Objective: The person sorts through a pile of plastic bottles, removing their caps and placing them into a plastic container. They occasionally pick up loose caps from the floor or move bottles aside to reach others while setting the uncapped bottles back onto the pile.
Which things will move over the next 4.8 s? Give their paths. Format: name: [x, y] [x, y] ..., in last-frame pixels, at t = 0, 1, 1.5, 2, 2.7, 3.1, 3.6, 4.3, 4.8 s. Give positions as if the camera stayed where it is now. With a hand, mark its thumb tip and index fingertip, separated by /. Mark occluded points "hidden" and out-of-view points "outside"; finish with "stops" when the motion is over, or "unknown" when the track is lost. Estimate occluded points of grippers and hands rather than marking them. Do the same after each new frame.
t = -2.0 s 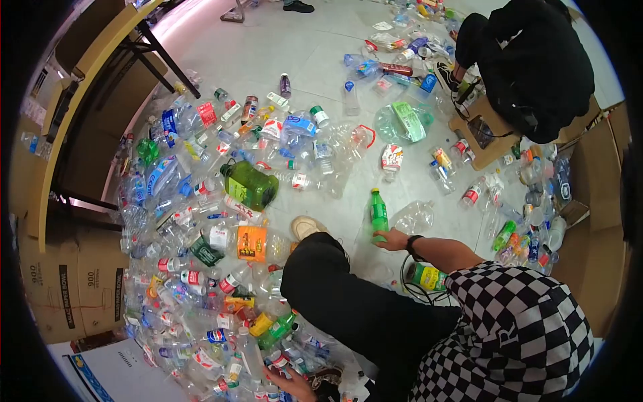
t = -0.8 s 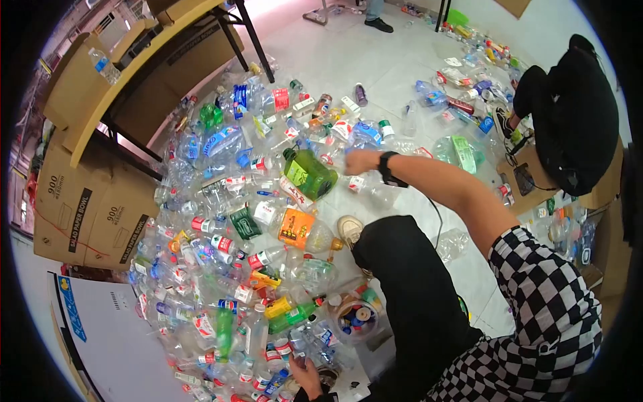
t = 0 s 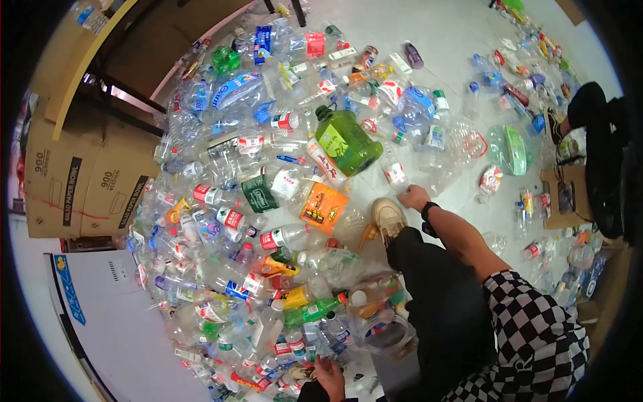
clear bottle with red and white label: [397, 178] outside [282, 376] [281, 369] [282, 368] [289, 364] [297, 361] [303, 396] [305, 398]
white bottle cap: hidden hidden hidden hidden [379, 314] [381, 313] [377, 334] outside outside
left hand: [332, 364]/[323, 359] outside [295, 387]/[267, 384] [294, 382]/[263, 378] [295, 383]/[264, 377] [302, 380]/[271, 376] [308, 377]/[278, 373] [311, 393]/[280, 392] [310, 397]/[282, 399]
right hand: [398, 197]/[406, 196] outside [382, 333]/[381, 322] [381, 309]/[381, 304] [376, 307]/[378, 308] [380, 314]/[376, 309] [376, 333]/[369, 328] outside outside

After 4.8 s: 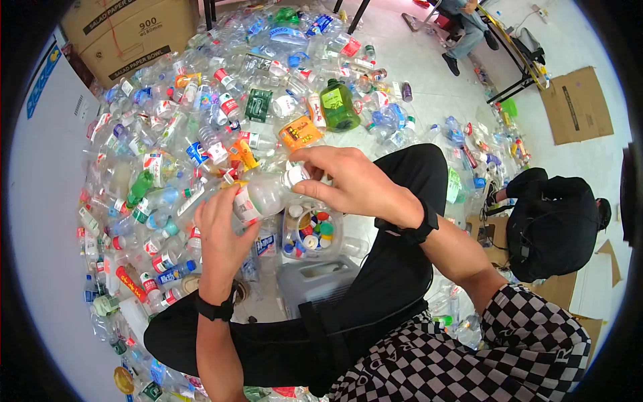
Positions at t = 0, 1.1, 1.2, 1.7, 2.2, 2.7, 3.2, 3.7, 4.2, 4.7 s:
clear bottle with red and white label: [263, 195] [276, 208] [278, 207] [267, 207] [249, 241] stops
white bottle cap: [297, 175] [312, 183] [312, 183] [293, 197] hidden hidden hidden hidden hidden hidden
tall clear bottle with green and white label: hidden hidden hidden hidden hidden hidden [374, 106] [369, 105] [375, 120] [398, 99]
left hand: [254, 221]/[237, 186] [264, 236]/[251, 200] [260, 234]/[249, 200] [242, 229]/[236, 197] [209, 226]/[195, 191] [240, 248]/[232, 227] [255, 252]/[250, 239] [230, 272]/[227, 266] [231, 276]/[226, 266] [237, 254]/[224, 235]
right hand: [301, 190]/[293, 159] [313, 195]/[306, 176] [312, 192]/[310, 182] [306, 196]/[305, 188] [324, 183]/[314, 176] [465, 110]/[460, 102] [406, 155]/[406, 154] [370, 134]/[365, 127] [366, 157]/[361, 154] [393, 126]/[386, 116]

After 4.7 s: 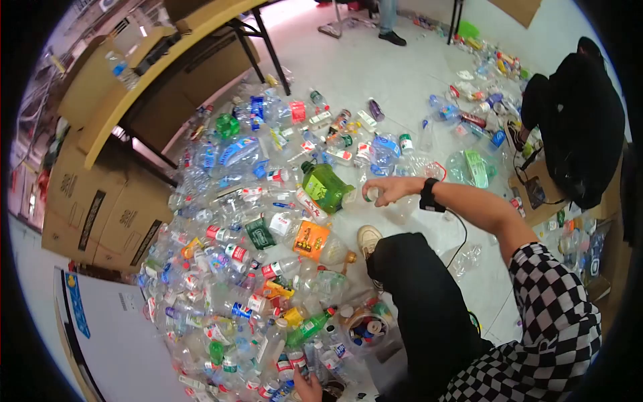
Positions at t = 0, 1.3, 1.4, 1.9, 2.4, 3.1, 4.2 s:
tall clear bottle with green and white label: [360, 197] [246, 387] [247, 383] [259, 371] [269, 365] stops
left hand: [314, 375]/[298, 366] [257, 394]/[258, 384] [257, 394]/[259, 385] [259, 391]/[264, 382] [262, 387]/[268, 378] stops
right hand: [377, 207]/[365, 196] [371, 329]/[372, 326] [368, 330]/[369, 326] [376, 321]/[380, 318] [353, 315]/[352, 306] [371, 310]/[374, 310] [362, 312]/[369, 309]

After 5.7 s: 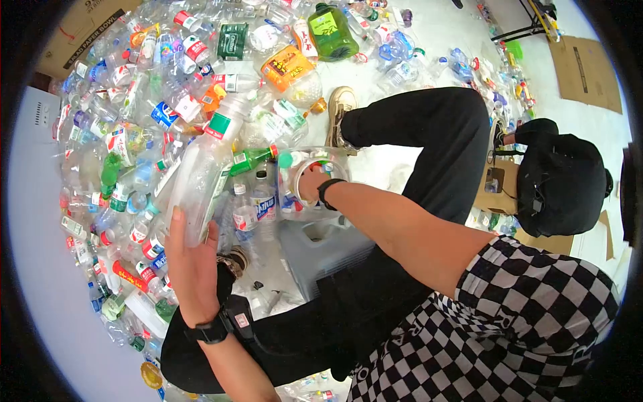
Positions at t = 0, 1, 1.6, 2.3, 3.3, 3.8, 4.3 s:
tall clear bottle with green and white label: [204, 173] [203, 160] [203, 167] [197, 172] [198, 172] [201, 170] [209, 162]
right hand: [306, 193]/[304, 185] [310, 184]/[312, 173] [307, 180]/[310, 176] [307, 188]/[309, 182] [318, 193]/[319, 186] [298, 177]/[295, 172] [292, 173]/[289, 166]

